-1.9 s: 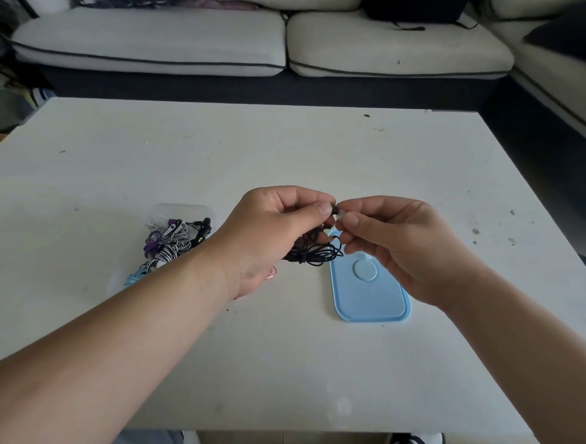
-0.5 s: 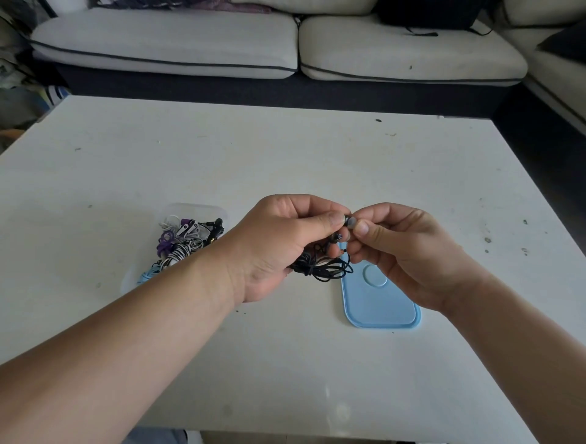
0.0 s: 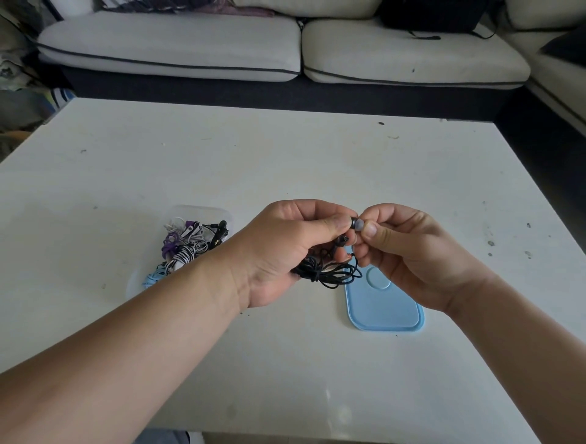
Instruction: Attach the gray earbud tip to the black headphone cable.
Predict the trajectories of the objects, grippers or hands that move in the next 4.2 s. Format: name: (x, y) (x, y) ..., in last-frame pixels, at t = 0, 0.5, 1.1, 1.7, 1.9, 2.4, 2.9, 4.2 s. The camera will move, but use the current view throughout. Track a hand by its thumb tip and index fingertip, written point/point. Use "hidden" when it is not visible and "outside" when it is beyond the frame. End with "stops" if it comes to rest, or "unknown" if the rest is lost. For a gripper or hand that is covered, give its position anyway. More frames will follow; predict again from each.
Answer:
black coiled earphones: (328, 269) (327, 259) (332, 260) (330, 260) (331, 260) (330, 259) (337, 259) (308, 242)
gray earbud tip: (359, 224) (351, 215) (354, 215) (353, 213) (355, 214) (358, 214) (363, 214) (327, 221)
left hand: (345, 224)/(355, 223) (338, 216)/(345, 214) (340, 217)/(349, 217) (340, 217)/(348, 219) (340, 217)/(348, 220) (338, 216)/(350, 213) (347, 216)/(356, 215) (314, 234)/(319, 220)
right hand: (365, 232)/(358, 232) (361, 224)/(343, 222) (358, 223)/(358, 219) (360, 223)/(357, 216) (363, 222)/(359, 219) (373, 220)/(359, 216) (381, 216)/(374, 217) (342, 229)/(342, 226)

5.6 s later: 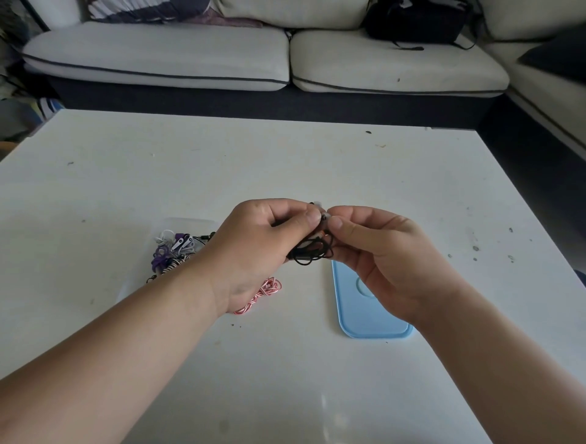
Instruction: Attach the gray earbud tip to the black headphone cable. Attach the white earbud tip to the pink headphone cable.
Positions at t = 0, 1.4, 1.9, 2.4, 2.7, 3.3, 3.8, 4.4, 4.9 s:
black coiled earphones: (309, 248) (317, 253) (315, 254) (312, 249) (312, 250) (305, 252) (275, 260) (161, 294) (165, 308)
left hand: (313, 216)/(324, 218) (318, 206)/(328, 220) (316, 205)/(327, 217) (319, 202)/(326, 210) (312, 213)/(329, 213) (305, 217)/(318, 214) (277, 220)/(289, 224) (176, 271)/(186, 255) (148, 297)/(162, 286)
right hand: (333, 227)/(321, 226) (331, 217)/(333, 219) (329, 221)/(329, 222) (333, 220)/(330, 213) (334, 216)/(333, 216) (327, 222)/(322, 223) (295, 222)/(290, 216) (210, 249)/(198, 252) (207, 256)/(197, 260)

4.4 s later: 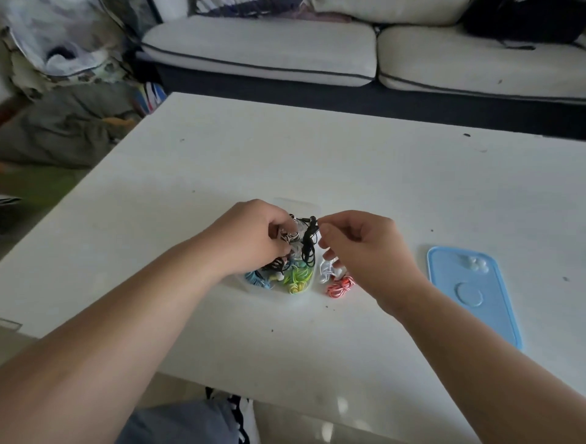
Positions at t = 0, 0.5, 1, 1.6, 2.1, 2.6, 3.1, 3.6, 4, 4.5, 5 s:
black coiled earphones: (276, 265) (275, 278) (258, 272) stops
pink coiled earphones: (340, 287) (340, 287) (360, 276) (373, 233) (385, 261) (363, 267) (398, 242) (409, 232) (407, 239) (397, 234) (380, 210)
white earbud tip: (483, 269) (483, 269) (483, 269) (483, 269) (483, 269) (483, 269) (483, 269) (483, 269) (486, 267) (494, 255) (466, 230)
left hand: (288, 246)/(297, 233) (262, 266)/(272, 258) (358, 260)/(355, 259) (397, 234)/(395, 243) (489, 222)/(472, 255) (446, 219)/(443, 245) (480, 253)/(478, 238) (478, 241)/(475, 242) (468, 247)/(477, 246) (453, 239)/(465, 237) (451, 213)/(456, 210)
right hand: (328, 230)/(319, 231) (323, 237)/(314, 239) (383, 236)/(369, 239) (407, 332)/(416, 349) (468, 281)/(447, 238) (483, 237)/(463, 234) (464, 254)/(468, 239) (553, 257)/(543, 255) (496, 271)/(492, 278) (505, 259)/(500, 264) (477, 241)/(465, 233)

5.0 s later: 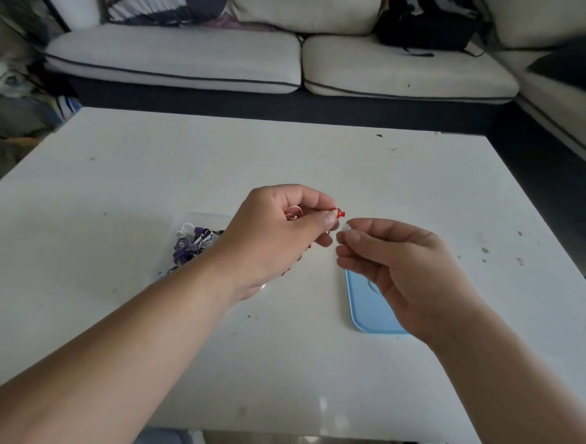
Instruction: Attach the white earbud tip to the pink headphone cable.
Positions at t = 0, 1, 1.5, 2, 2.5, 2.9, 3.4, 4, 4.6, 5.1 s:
pink coiled earphones: (294, 214) (304, 222) (308, 224) (306, 219) (309, 221) (312, 222) (307, 219) stops
white earbud tip: (346, 228) (355, 224) (358, 225) (356, 213) (358, 216) (352, 213) (354, 210) (350, 206) (344, 203) (357, 202)
left hand: (330, 215)/(335, 212) (338, 225)/(344, 222) (339, 227)/(347, 224) (341, 218)/(343, 214) (343, 219)/(346, 215) (344, 219)/(345, 215) (339, 212)/(343, 209) (338, 208)/(342, 205) (334, 207)/(340, 206) (342, 206)/(349, 201)
right hand: (352, 238)/(347, 231) (362, 231)/(348, 226) (365, 233)/(355, 233) (364, 219)/(351, 220) (365, 219)/(357, 219) (360, 221)/(347, 219) (362, 216)/(348, 215) (356, 216)/(342, 214) (351, 220)/(339, 211) (367, 212)/(355, 214)

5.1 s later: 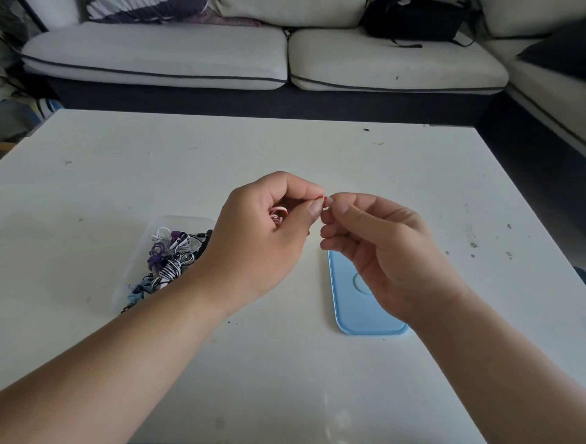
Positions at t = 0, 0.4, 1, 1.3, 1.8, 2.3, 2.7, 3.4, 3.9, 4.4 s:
pink coiled earphones: (278, 216) (283, 219) (281, 248) (284, 246) (284, 251) (284, 254) (283, 244) (315, 244) (313, 238) (288, 218)
white earbud tip: (330, 200) (327, 202) (324, 206) (328, 211) (329, 207) (304, 195) hidden hidden hidden hidden
white earbud tip: hidden hidden hidden hidden hidden hidden hidden (374, 260) (368, 259) (334, 208)
left hand: (314, 206)/(321, 200) (312, 209)/(320, 210) (310, 210)/(322, 214) (310, 212)/(319, 213) (310, 210)/(322, 209) (296, 201)/(318, 189) (309, 212)/(319, 219) (347, 229)/(348, 238) (341, 238)/(339, 243) (317, 211)/(320, 214)
right hand: (340, 211)/(328, 213) (335, 211)/(329, 214) (336, 212)/(326, 212) (338, 215)/(326, 219) (347, 206)/(326, 216) (322, 250)/(307, 248) (336, 233)/(317, 232) (392, 230)/(387, 241) (381, 265)/(376, 271) (337, 213)/(324, 214)

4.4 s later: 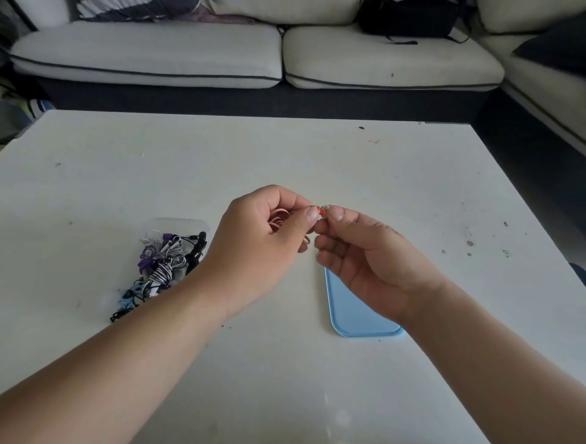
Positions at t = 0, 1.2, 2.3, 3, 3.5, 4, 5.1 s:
left hand: (309, 212)/(312, 215) (311, 210)/(323, 209) (309, 213)/(317, 219) (306, 218)/(313, 230) (305, 215)/(313, 223) (308, 217)/(316, 223) (300, 209)/(307, 214)
right hand: (330, 214)/(317, 215) (331, 215)/(318, 218) (329, 219)/(323, 216) (330, 224)/(328, 224) (334, 221)/(324, 213) (330, 224)/(323, 224) (323, 220)/(321, 218)

